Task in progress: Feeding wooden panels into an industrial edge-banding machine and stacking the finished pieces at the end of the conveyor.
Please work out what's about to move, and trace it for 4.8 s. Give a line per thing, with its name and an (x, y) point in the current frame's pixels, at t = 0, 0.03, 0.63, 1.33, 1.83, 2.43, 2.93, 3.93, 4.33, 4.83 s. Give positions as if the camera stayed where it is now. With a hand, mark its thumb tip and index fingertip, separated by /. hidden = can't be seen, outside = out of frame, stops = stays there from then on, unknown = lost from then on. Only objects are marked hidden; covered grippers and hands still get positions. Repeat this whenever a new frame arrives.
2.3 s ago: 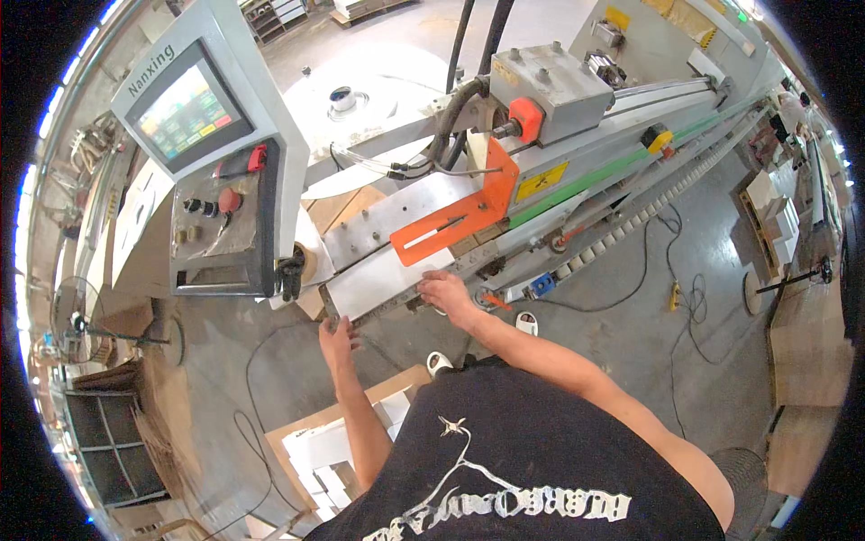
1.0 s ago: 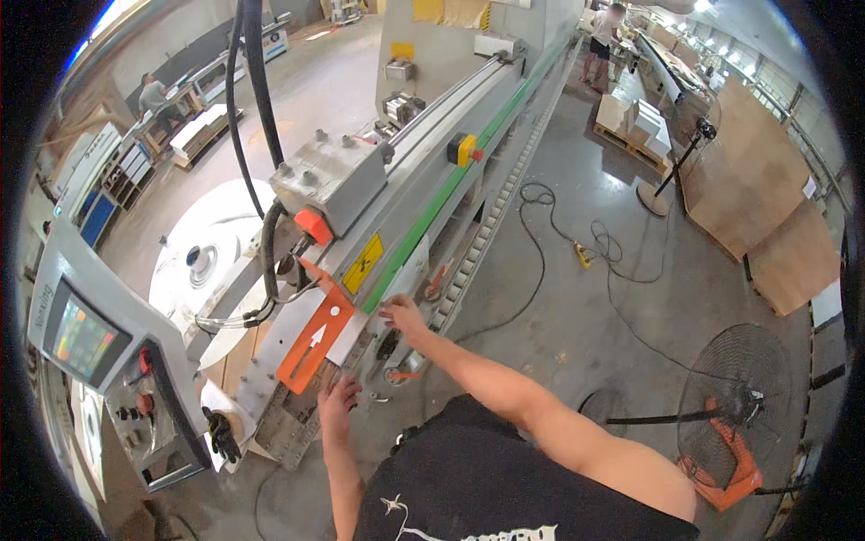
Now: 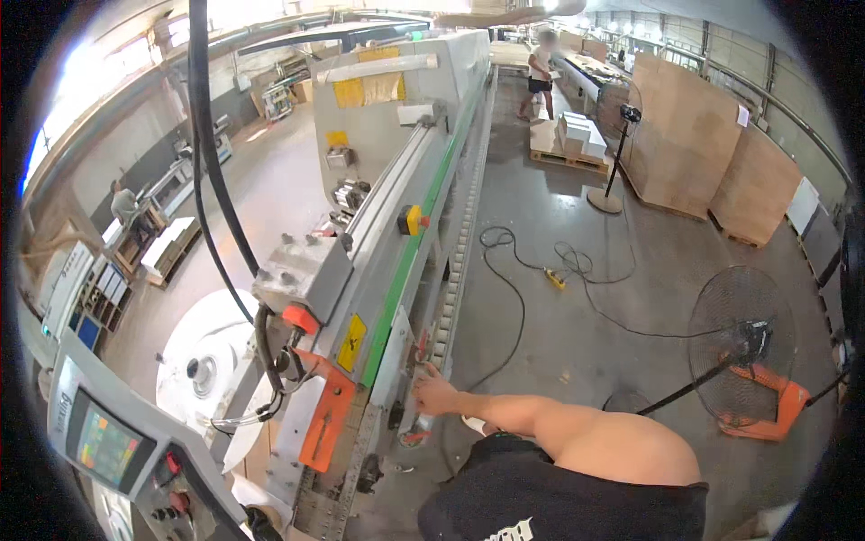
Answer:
white rectangular panel: hidden hidden hidden (351, 515) (331, 481) (350, 429) (374, 388) hidden hidden hidden
white rectangular panel: hidden hidden hidden hidden hidden hidden hidden outside outside (342, 495)
left hand: (359, 534)/(355, 532) (356, 532)/(352, 530) outside outside (331, 534)/(328, 534) (349, 486)/(340, 478) (372, 503)/(383, 504) outside outside outside
right hand: (420, 403)/(421, 397) (419, 403)/(421, 396) (396, 441)/(397, 437) (375, 489)/(373, 491) (369, 474)/(360, 469) (380, 409)/(375, 400) (422, 381)/(417, 374) (405, 458)/(393, 449) outside/(380, 536) (367, 464)/(371, 468)

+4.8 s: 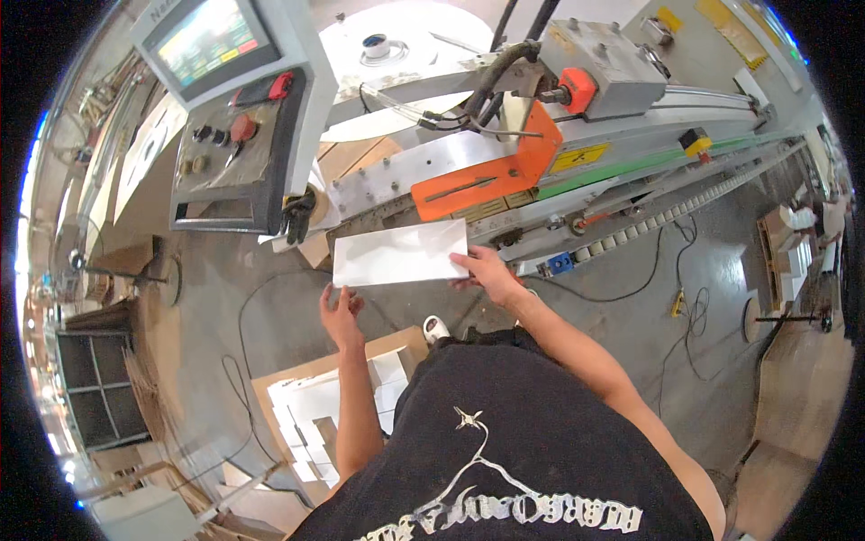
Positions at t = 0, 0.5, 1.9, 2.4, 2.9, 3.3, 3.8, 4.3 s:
white rectangular panel: (400, 254) (417, 223) hidden hidden hidden hidden hidden hidden
white rectangular panel: hidden hidden (330, 392) (332, 398) (354, 382) (363, 335) (388, 255) (394, 233)
left hand: (346, 290)/(333, 285) (374, 269)/(360, 261) (333, 380)/(322, 412) (347, 378)/(334, 413) (354, 372)/(359, 383) (383, 346)/(381, 341) (329, 287)/(322, 285) (353, 273)/(345, 268)
right hand: (455, 255)/(452, 260) (466, 238)/(462, 230) (566, 253)/(568, 242) (558, 263)/(558, 248) (534, 270)/(536, 257) (426, 361)/(420, 344) (454, 257)/(447, 257) (443, 247)/(435, 238)

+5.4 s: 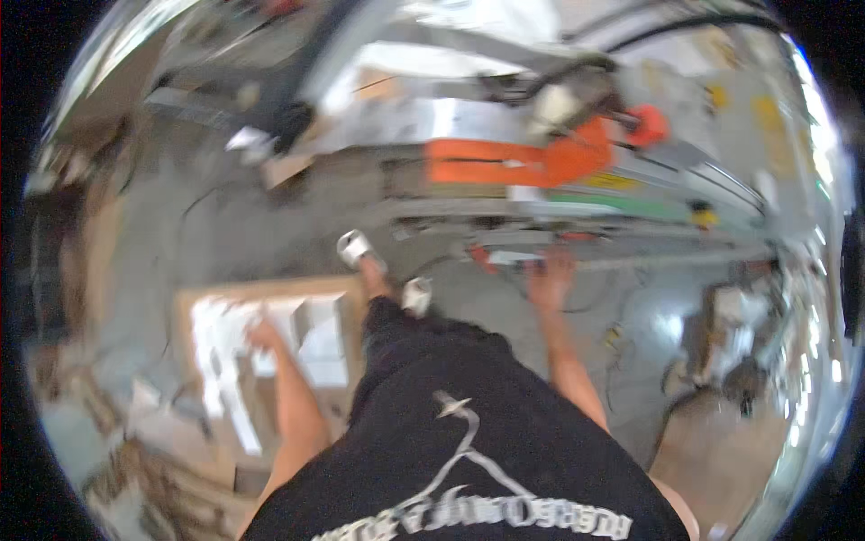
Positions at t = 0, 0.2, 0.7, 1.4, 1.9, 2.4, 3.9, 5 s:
white rectangular panel: hidden hidden hidden (324, 254) (367, 189) (382, 178) hidden hidden
white rectangular panel: hidden hidden hidden hidden hidden hidden (263, 331) (338, 242)
left hand: (268, 311)/(253, 320) (384, 256)/(365, 259) (364, 221)/(351, 210) (312, 279)/(310, 270) (293, 215)/(283, 206) (307, 208)/(309, 200) (293, 312)/(274, 346) (300, 260)/(284, 264)
right hand: (531, 262)/(544, 251) (521, 265)/(536, 250) (528, 265)/(536, 255) (370, 288)/(368, 278) (435, 223)/(428, 223) (423, 208)/(420, 193) (541, 262)/(548, 246) (398, 258)/(392, 247)

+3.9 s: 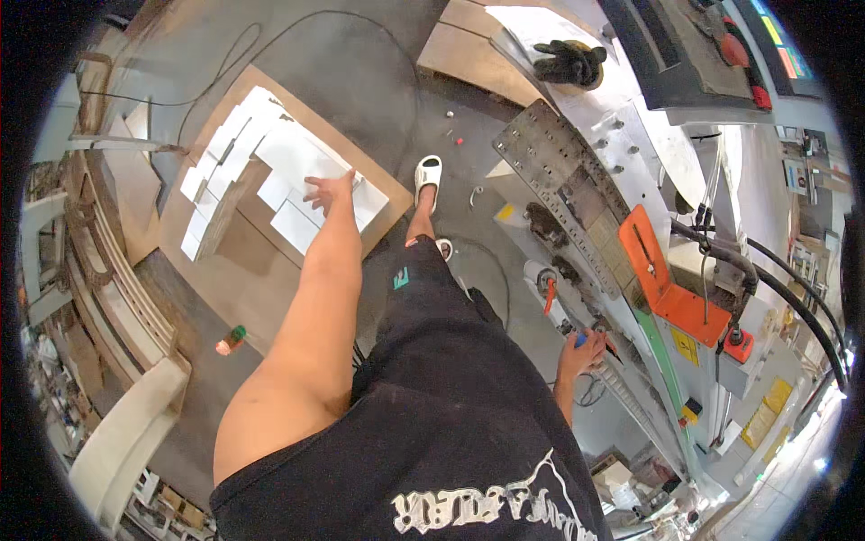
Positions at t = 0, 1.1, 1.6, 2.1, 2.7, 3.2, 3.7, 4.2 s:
white rectangular panel: (308, 160) (505, 185) (571, 177) (588, 205) (619, 279) hidden hidden hidden
white rectangular panel: hidden hidden hidden hidden hidden (323, 158) (325, 159) (392, 123)
left hand: (352, 171)/(304, 181) (457, 159)/(425, 140) (502, 133)/(493, 114) (538, 182)/(533, 156) (568, 243)/(563, 216) (348, 174)/(305, 174) (348, 175)/(296, 190) (392, 153)/(381, 145)
right hand: (575, 337)/(590, 332) (542, 254)/(538, 238) (562, 255)/(556, 243) (588, 253)/(583, 242) (608, 320)/(611, 310) (569, 336)/(587, 331) (571, 339)/(585, 334) (480, 249)/(490, 217)

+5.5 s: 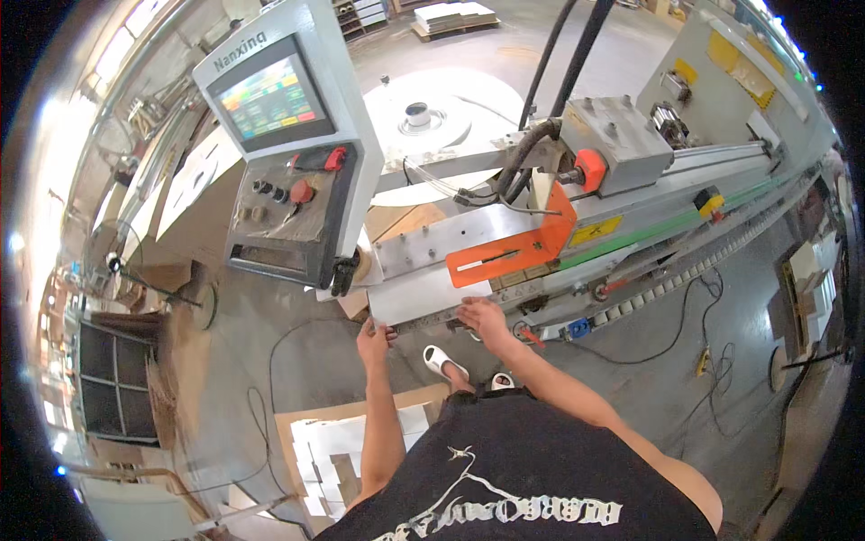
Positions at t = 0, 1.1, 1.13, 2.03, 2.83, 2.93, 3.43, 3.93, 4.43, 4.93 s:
white rectangular panel: (427, 292) (599, 263) (599, 263) hidden hidden hidden hidden hidden hidden hidden
white rectangular panel: hidden (341, 429) (341, 429) (338, 436) (392, 339) (402, 328) (428, 295) (481, 279) (550, 266) hidden
left hand: (383, 323)/(374, 316) (417, 379)/(413, 382) (408, 389)/(402, 391) (376, 422)/(363, 448) (360, 352)/(355, 347) (352, 344)/(342, 346) (380, 326)/(375, 321) (435, 315)/(428, 304) (475, 332)/(478, 329) (388, 435)/(384, 447)
right hand: (471, 307)/(464, 301) (594, 310)/(599, 299) (595, 308)/(600, 299) (588, 306)/(594, 298) (442, 358)/(438, 352) (453, 339)/(449, 340) (465, 318)/(459, 314) (518, 288)/(516, 283) (573, 309)/(574, 299) (584, 316)/(593, 305)

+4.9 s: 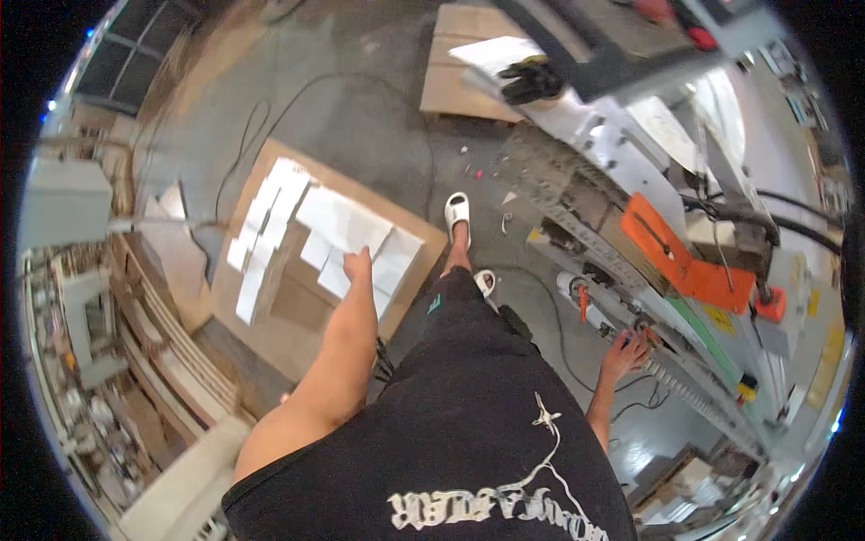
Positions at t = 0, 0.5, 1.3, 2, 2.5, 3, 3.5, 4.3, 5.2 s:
white rectangular panel: (343, 222) (344, 217) (456, 195) (560, 201) (599, 214) (642, 267) hidden hidden hidden
white rectangular panel: hidden hidden hidden hidden hidden hidden (349, 223) (334, 227) (514, 218)
left hand: (368, 247)/(353, 254) (384, 222)/(340, 239) (439, 231)/(432, 212) (493, 180)/(482, 168) (531, 190)/(529, 172) (599, 258)/(599, 235) (393, 233)/(373, 240) (357, 236)/(320, 251) (418, 149)/(429, 141)
right hand: (621, 333)/(631, 332) (632, 340)/(635, 340) (479, 282)/(483, 265) (586, 277)/(581, 269) (612, 260)/(616, 252) (647, 309)/(654, 303) (629, 333)/(643, 332) (622, 331)/(634, 332) (569, 269)/(566, 253)

